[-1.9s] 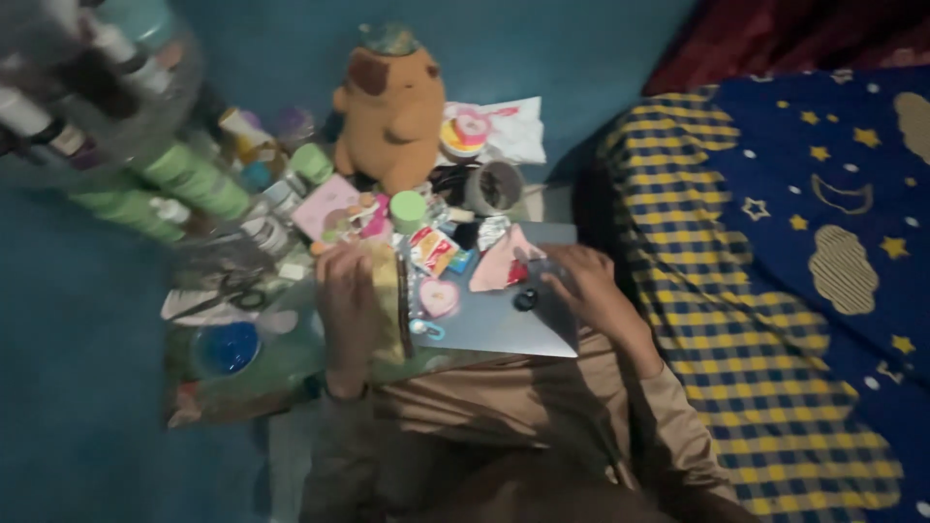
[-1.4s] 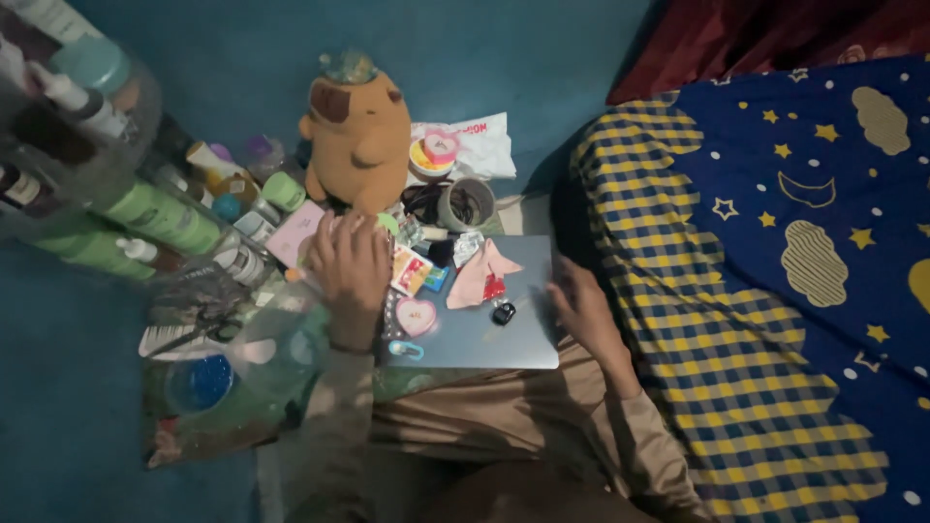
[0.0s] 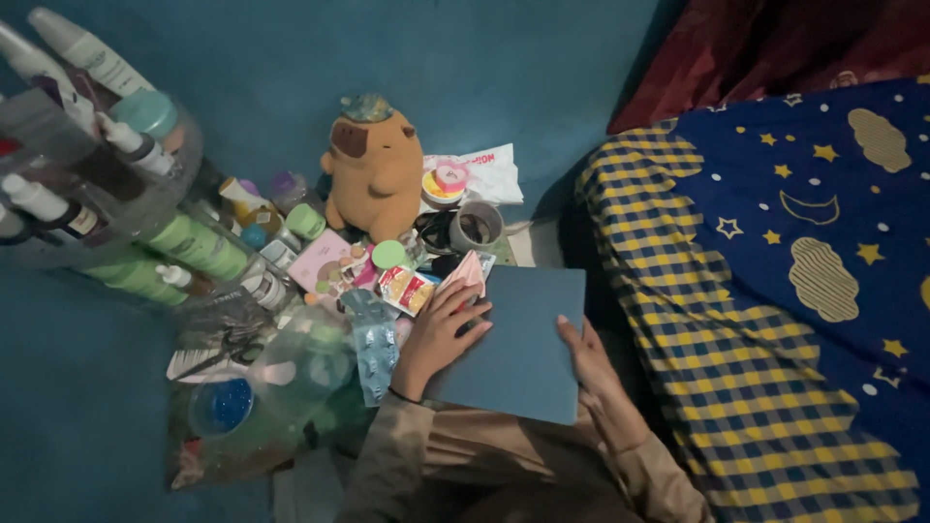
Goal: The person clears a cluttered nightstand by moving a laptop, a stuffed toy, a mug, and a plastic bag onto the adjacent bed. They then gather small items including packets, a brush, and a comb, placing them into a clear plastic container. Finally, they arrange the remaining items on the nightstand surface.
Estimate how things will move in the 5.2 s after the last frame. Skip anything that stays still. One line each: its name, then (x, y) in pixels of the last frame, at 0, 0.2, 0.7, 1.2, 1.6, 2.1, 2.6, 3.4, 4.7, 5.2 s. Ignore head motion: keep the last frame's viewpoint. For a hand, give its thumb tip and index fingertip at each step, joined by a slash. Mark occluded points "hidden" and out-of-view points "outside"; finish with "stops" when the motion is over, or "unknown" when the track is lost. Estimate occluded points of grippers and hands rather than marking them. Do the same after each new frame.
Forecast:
silver laptop: (511, 344) (529, 352) (610, 381) (771, 319) (776, 302) (785, 312) stops
roll of tape: (477, 227) (477, 227) (477, 227) (477, 227) (477, 227) (477, 227) (477, 227) (477, 227) (477, 226) (698, 181)
clear plastic container: (302, 363) (302, 363) (302, 363) (302, 363) (302, 363) (302, 363) (312, 350) (539, 374) (479, 356) (479, 356)
left hand: (486, 327)/(486, 307) (481, 325)/(481, 306) (469, 315)/(473, 302) (468, 327)/(472, 299) (471, 324)/(472, 295) (449, 376)/(451, 356) (338, 378)/(276, 328) (510, 422)/(477, 352) (456, 305)/(455, 276) (454, 306)/(449, 265)
right hand: (560, 319)/(569, 313) (591, 324)/(596, 319) (727, 398)/(722, 384) (858, 394)/(851, 387) (833, 354)/(847, 371) (701, 357)/(744, 350) (630, 341)/(666, 322) (582, 355)/(581, 322) (476, 260)/(466, 235) (681, 203)/(686, 178)

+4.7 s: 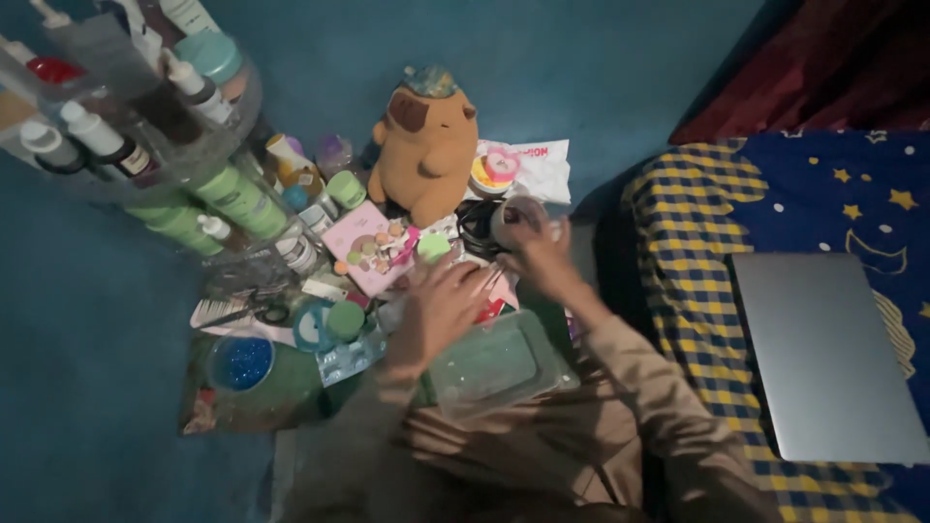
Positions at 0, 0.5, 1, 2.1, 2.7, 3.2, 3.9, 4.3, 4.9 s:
capybara plush toy: (426, 148) (426, 148) (426, 148) (462, 123) (741, 224) (730, 205) (775, 146) (777, 160) (777, 160)
roll of tape: (519, 222) (756, 206) (770, 230) stops
round yellow-lidded tub: (491, 176) (491, 176) (491, 176) (739, 242) (776, 291) (810, 310) stops
pink heart-shaped case: (501, 161) (501, 161) (501, 161) (705, 254) hidden hidden outside outside outside
white plastic bag: (538, 169) (538, 169) (538, 169) (538, 169) (538, 169) (538, 169) (538, 169) (539, 158) (924, 348)
left hand: (487, 300)/(490, 270) (482, 299)/(483, 258) (504, 299)/(506, 259) (474, 186)/(457, 144) (708, 285)/(724, 247) (724, 260)/(721, 236) (700, 186)/(716, 175) (509, 191)/(518, 142) (785, 291)/(850, 291)
right hand: (510, 256)/(504, 229) (734, 225)/(744, 200) (534, 192)/(547, 157) (723, 239)/(704, 246) (751, 306)/(794, 281) outside outside outside outside/(901, 337)

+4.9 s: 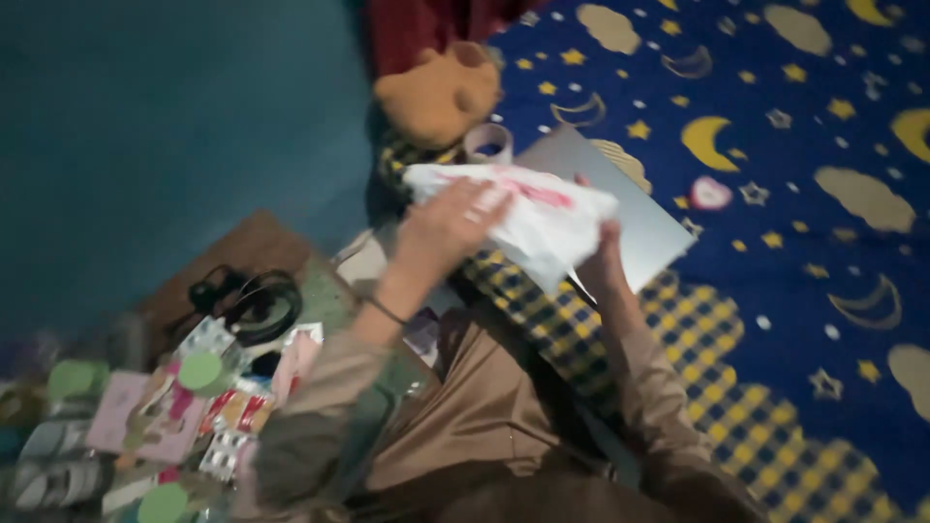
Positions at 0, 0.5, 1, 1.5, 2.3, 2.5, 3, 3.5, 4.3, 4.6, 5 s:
white plastic bag: (530, 215) (628, 250) (635, 233) (643, 215) (670, 204) stops
black charger with cable: (254, 302) (254, 302) (269, 308) (245, 302) (189, 211) (386, 228) (681, 310) (738, 314) hidden hidden hidden
left hand: (473, 218)/(505, 191) (536, 277)/(550, 240) (265, 319)/(239, 276) (239, 303)/(223, 279) (131, 209)/(106, 184) (330, 203)/(316, 179) (631, 295)/(651, 251) (709, 223)/(694, 230) (538, 292)/(540, 257) (311, 410)/(293, 378) (147, 455)/(109, 448)
right hand: (608, 219)/(581, 190) (686, 221)/(699, 204) unknown

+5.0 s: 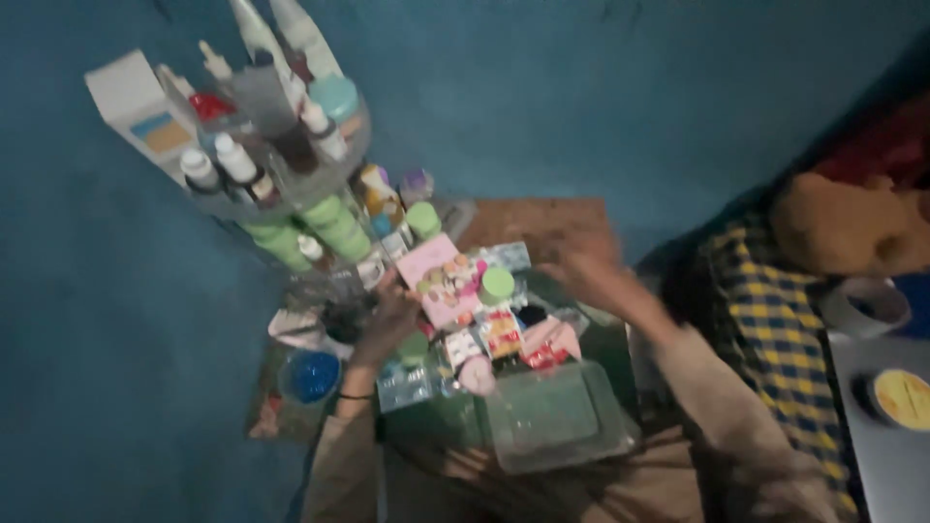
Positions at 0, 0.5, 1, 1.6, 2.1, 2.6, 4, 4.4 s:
gray glasses case: (456, 221) (463, 219) (515, 217) (786, 302) outside outside outside outside
flat pink cartoon box: (439, 280) (450, 277) (452, 273) (550, 227) (787, 352) (799, 335) (842, 318) (842, 318)
small green jar: (423, 221) (423, 221) (423, 221) (423, 221) (423, 221) (423, 221) (567, 239) outside
small green jar: (413, 347) (413, 347) (413, 347) (413, 347) (413, 347) (413, 347) (412, 303) (785, 389)
left hand: (419, 301)/(401, 274) (445, 289)/(421, 262) (439, 282)/(396, 236) (512, 254)/(518, 204) (758, 348)/(768, 325) (776, 354)/(771, 319) (433, 319)/(423, 284) (806, 422)/(816, 382)
right hand: (554, 273)/(549, 250) (477, 242)/(451, 202) (537, 244)/(538, 200) (768, 347)/(816, 295) outside outside (570, 258)/(584, 221) outside

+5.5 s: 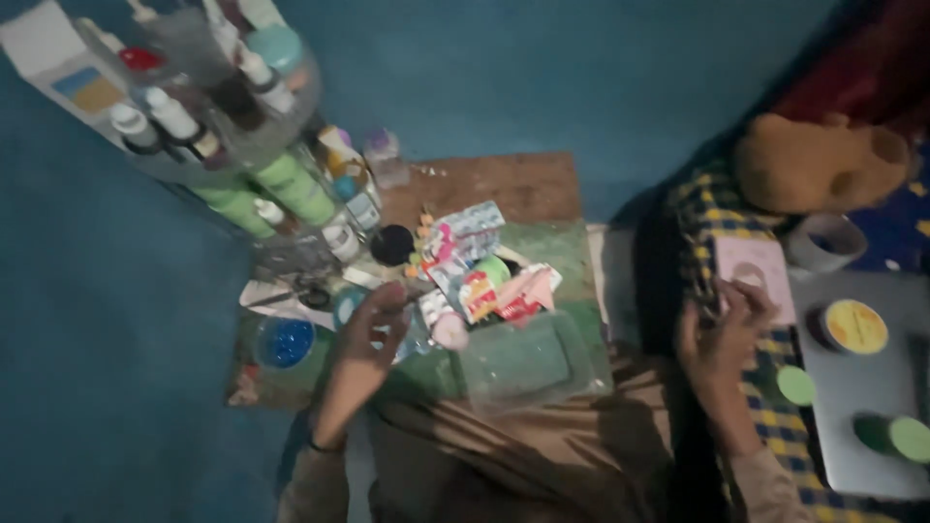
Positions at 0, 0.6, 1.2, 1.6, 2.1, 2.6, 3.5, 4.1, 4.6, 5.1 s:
small green jar: (493, 272) (493, 272) (493, 272) (493, 272) (532, 275) (798, 436) (890, 378) stops
clear plastic container: (526, 360) (526, 360) (526, 360) (526, 360) (526, 360) (526, 360) (526, 360) (534, 355) (548, 362) (552, 362)
pink cloth: (527, 288) (527, 288) (527, 288) (527, 288) (527, 288) (527, 288) (527, 288) (519, 283) (529, 197) (518, 199)
left hand: (403, 323)/(397, 289) (439, 184)/(421, 137) (458, 207)/(458, 176) (483, 291)/(499, 256) (524, 297)/(531, 254) (703, 447)/(722, 378) (525, 407)/(521, 373) (512, 406)/(496, 366) (502, 412)/(487, 374) (457, 400)/(448, 371)
right hand: (695, 308)/(720, 284) (653, 321)/(671, 300) (699, 374)/(717, 358) (648, 383)/(661, 363) (706, 428)/(722, 412) (723, 427)/(782, 418) (733, 345)/(765, 314) (538, 280)/(540, 250) (544, 190)/(550, 175) (536, 217)/(553, 187)

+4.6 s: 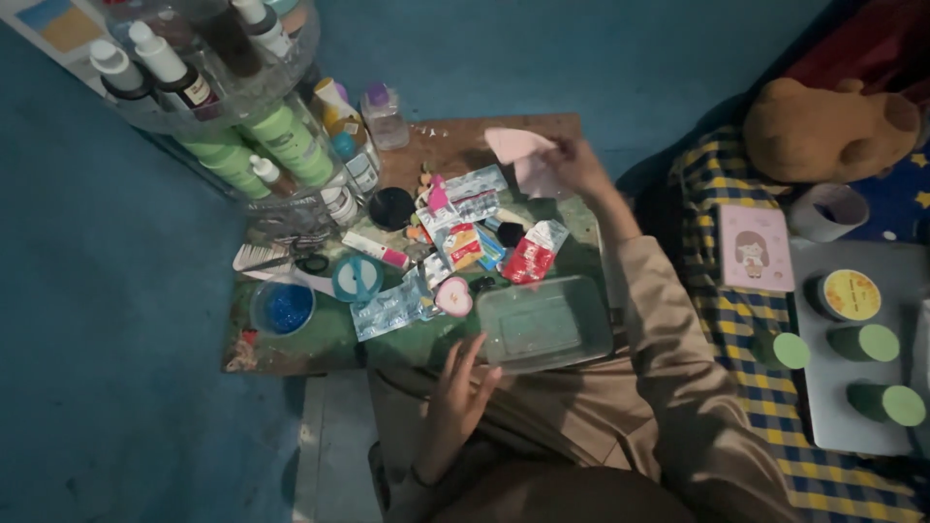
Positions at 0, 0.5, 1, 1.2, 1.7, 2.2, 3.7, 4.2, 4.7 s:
pink cloth: (526, 158) (514, 161) (556, 232) (552, 285) (543, 287) (521, 302) (543, 278) (532, 321) (520, 321)
left hand: (495, 371)/(481, 335) (450, 360)/(441, 332) (493, 323)/(473, 280) (520, 308)/(511, 270) (485, 272)/(494, 298) (498, 276)/(521, 293) (504, 273)/(515, 261) (493, 348)/(505, 343) (525, 349)/(528, 339)
right hand: (542, 152)/(548, 137) (532, 181)/(550, 150) (556, 242)/(546, 210) (561, 305)/(536, 259) (592, 274)/(587, 269) (547, 324)/(544, 314) (613, 272)/(602, 258) (596, 349)/(583, 339) (568, 316)/(567, 312)

